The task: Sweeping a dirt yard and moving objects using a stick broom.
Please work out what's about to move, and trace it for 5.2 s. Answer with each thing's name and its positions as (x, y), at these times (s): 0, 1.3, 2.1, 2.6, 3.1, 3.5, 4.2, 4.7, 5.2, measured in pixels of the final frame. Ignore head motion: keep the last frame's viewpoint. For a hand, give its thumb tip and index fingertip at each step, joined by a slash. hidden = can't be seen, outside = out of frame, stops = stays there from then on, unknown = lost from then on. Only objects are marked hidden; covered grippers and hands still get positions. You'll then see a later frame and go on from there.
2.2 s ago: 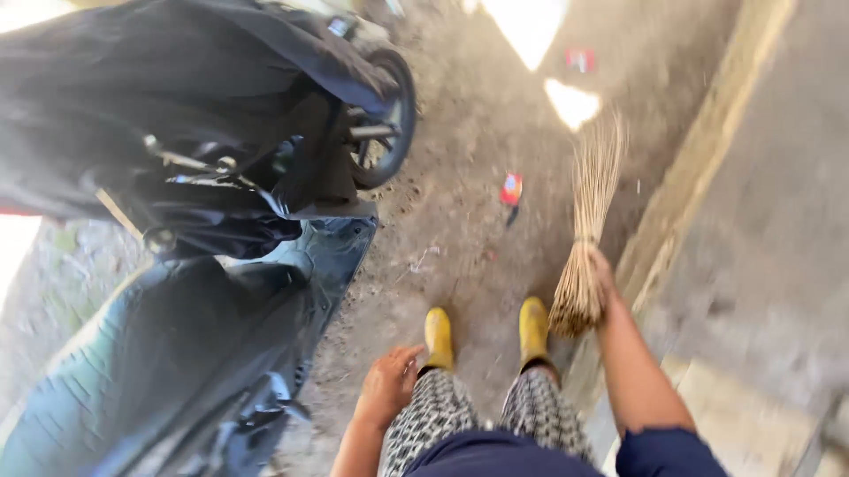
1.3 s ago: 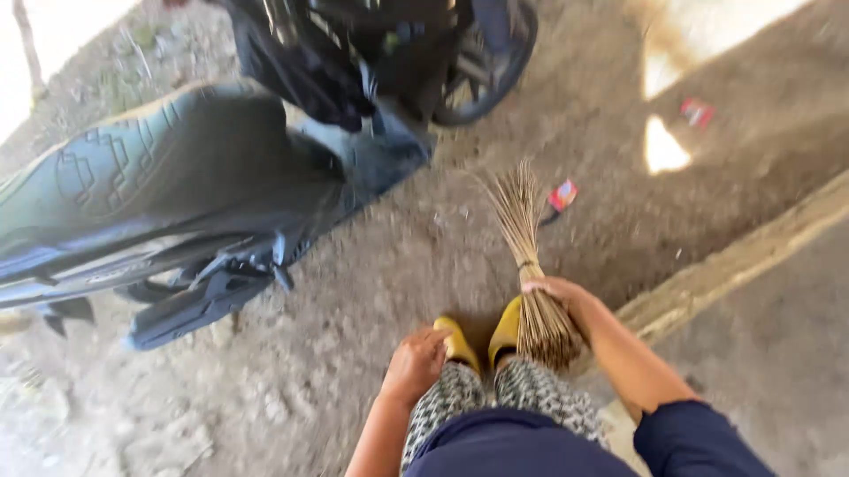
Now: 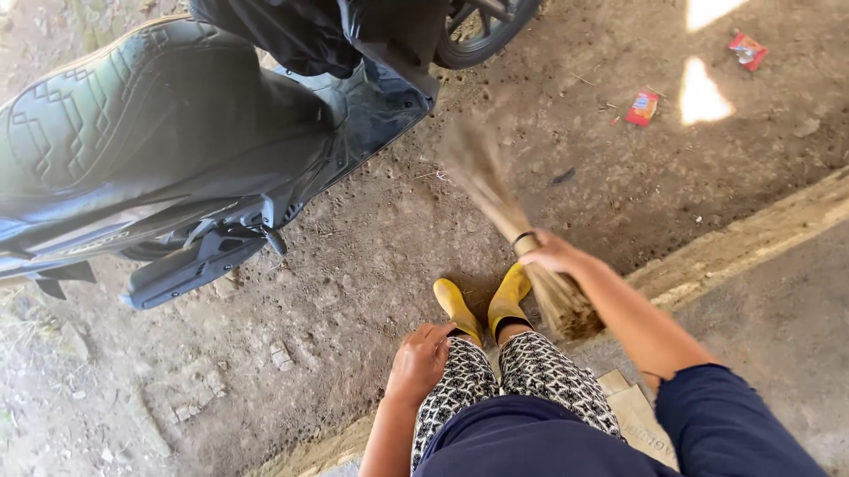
stick broom: (523, 238) (637, 222) (627, 152) (726, 141) (737, 55) outside outside (842, 95) (832, 71)
red snack wrapper: (642, 107) (642, 107) (642, 107) (663, 92) (769, 33) stops
left hand: (447, 340)/(451, 326) (491, 315)/(497, 300) (471, 201)/(482, 185) (554, 146)/(563, 131) (668, 81)/(675, 65) (691, 67)/(697, 50) outside outside outside
right hand: (521, 264)/(524, 238) (632, 255)/(649, 220) (615, 186)/(646, 148) (725, 166)/(730, 150) (745, 77)/(740, 55) (809, 37)/(811, 17) outside/(842, 56) (844, 101)/(793, 123) outside/(842, 59)

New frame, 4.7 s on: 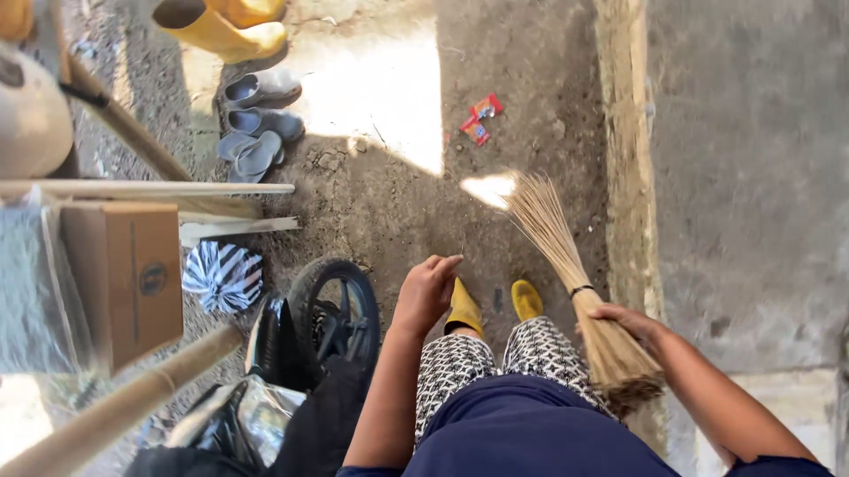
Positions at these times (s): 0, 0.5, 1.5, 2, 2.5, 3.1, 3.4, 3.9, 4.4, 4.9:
stick broom: (580, 289) (563, 306) (528, 148) (584, 30) (566, 60) (562, 30) outside (518, 96) outside (445, 101)
red snack wrapper: (474, 130) (474, 130) (474, 130) (474, 130) (474, 106) (474, 56) outside outside stops
torn red snack wrapper: (487, 107) (487, 107) (487, 107) (487, 107) (487, 107) (488, 40) outside outside stops
left hand: (454, 276)/(461, 259) (423, 259)/(431, 244) (396, 260)/(401, 243) (476, 149)/(476, 134) (548, 72)/(543, 58) (537, 133)/(526, 122) (542, 127)/(531, 114) (551, 121)/(540, 111) (541, 129)/(533, 117) (446, 122)/(440, 110)
right hand: (589, 312)/(582, 316) (577, 284)/(556, 286) (533, 159)/(519, 164) (580, 30)/(571, 43) (592, 63)/(591, 68) (580, 25)/(569, 26) outside (539, 82)/(510, 86) outside (465, 89)/(443, 98)

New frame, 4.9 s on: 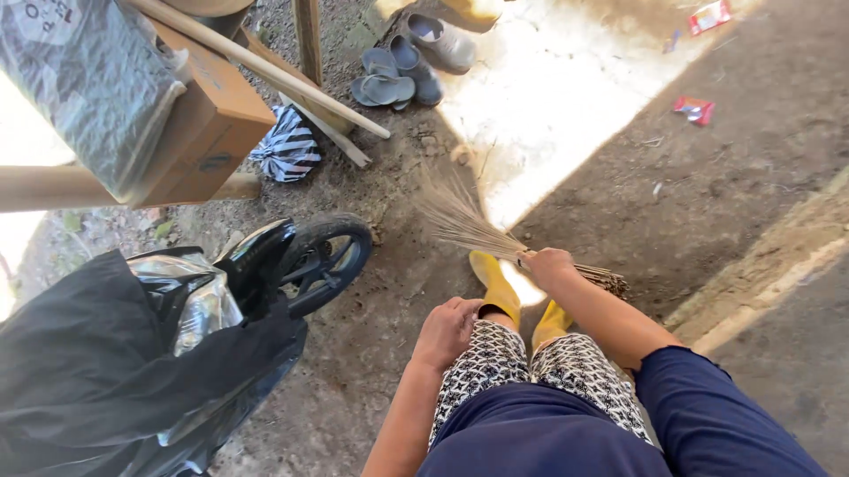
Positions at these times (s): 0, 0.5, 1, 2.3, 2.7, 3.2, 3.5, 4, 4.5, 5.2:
stick broom: (519, 254) (614, 150) (526, 161) outside outside outside outside outside outside outside
left hand: (472, 317)/(478, 304) (424, 277)/(430, 264) (455, 210)/(460, 196) outside outside outside outside outside outside outside
right hand: (539, 265)/(521, 249) (612, 172)/(614, 156) (546, 171)/(524, 149) outside outside outside outside outside outside outside

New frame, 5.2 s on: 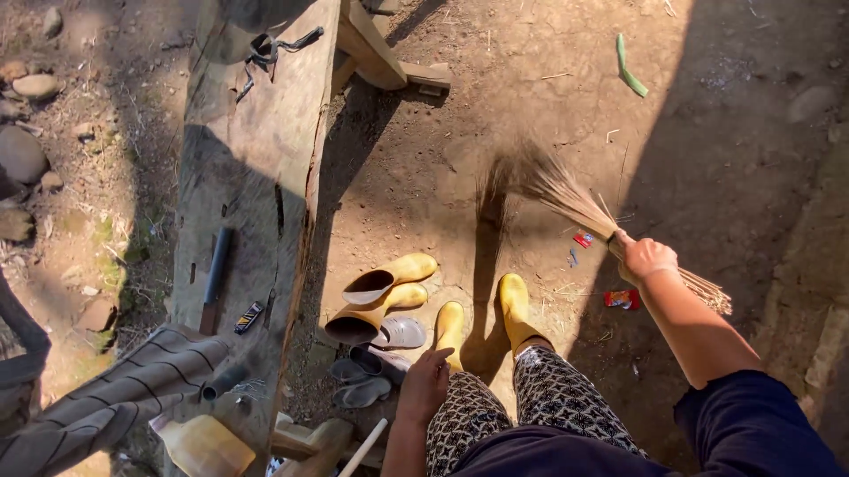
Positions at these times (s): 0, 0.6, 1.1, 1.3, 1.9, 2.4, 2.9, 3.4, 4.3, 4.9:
stick broom: (613, 236) (613, 409) outside outside (615, 475) (580, 420) (590, 356) (618, 349) outside (779, 463)
torn red snack wrapper: (621, 299) (621, 299) (621, 299) (621, 299) (621, 299) (621, 299) (621, 299) (694, 284) outside outside
left hand: (447, 365)/(451, 351) (421, 374)/(433, 365) (460, 397)/(471, 390) (444, 394)/(455, 387) (483, 414)/(495, 409) (478, 412)/(490, 407) (461, 403)/(472, 394) (443, 393)/(454, 385) (608, 461)/(615, 455) outside
right hand: (626, 260)/(612, 232) (602, 425)/(592, 423) outside outside (599, 472)/(608, 471) (563, 430)/(562, 418) (581, 367)/(574, 360) (602, 353)/(587, 348) outside outside/(769, 453)

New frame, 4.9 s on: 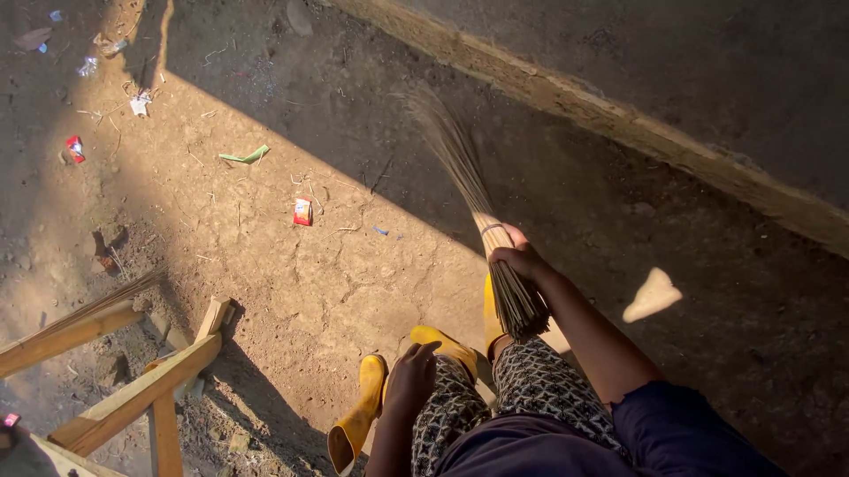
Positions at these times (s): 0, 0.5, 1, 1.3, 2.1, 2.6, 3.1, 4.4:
stick broom: (491, 229) (445, 192) (341, 203) (321, 165) (242, 33) (191, 71) (324, 255) (316, 162)
left hand: (435, 359)/(439, 344) (368, 359)/(373, 343) (282, 340)/(284, 324) (251, 336)/(252, 319) (252, 203)/(249, 192) (270, 217)/(266, 212) (343, 270)/(335, 266) (405, 326)/(395, 322)
right hand: (491, 249)/(490, 226) (452, 213)/(453, 214) (344, 209)/(344, 218) (320, 187)/(334, 159) (237, 52)/(247, 43) (200, 81)/(219, 89) (335, 234)/(337, 233) (328, 148)/(322, 152)

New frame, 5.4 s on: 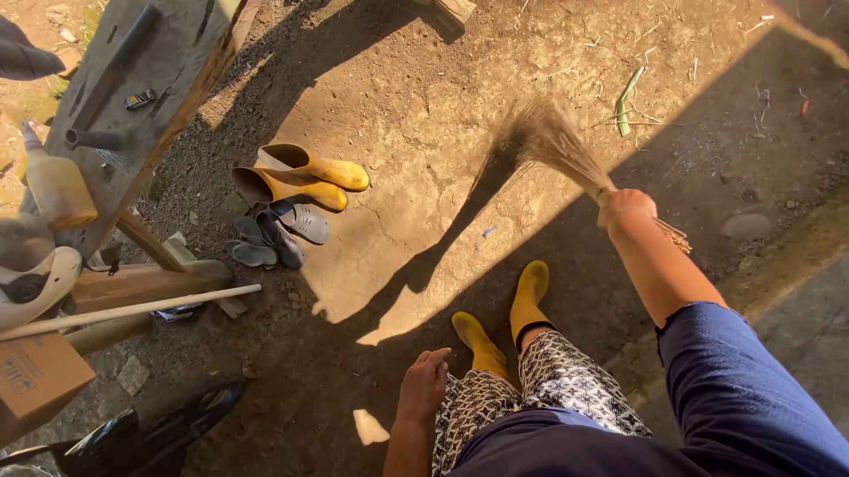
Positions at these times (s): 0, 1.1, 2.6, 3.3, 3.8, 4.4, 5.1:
stick broom: (604, 195) (558, 65) (709, 15) (648, 152) (655, 117) (695, 39) (773, 128)
left hand: (444, 365)/(447, 351) (350, 126)/(358, 119) outside outside outside outside outside
right hand: (605, 219)/(608, 198) (560, 87)/(568, 75) (694, 48)/(717, 29) (629, 147)/(610, 145) (663, 112)/(652, 109) (706, 23)/outside (769, 110)/(751, 98)

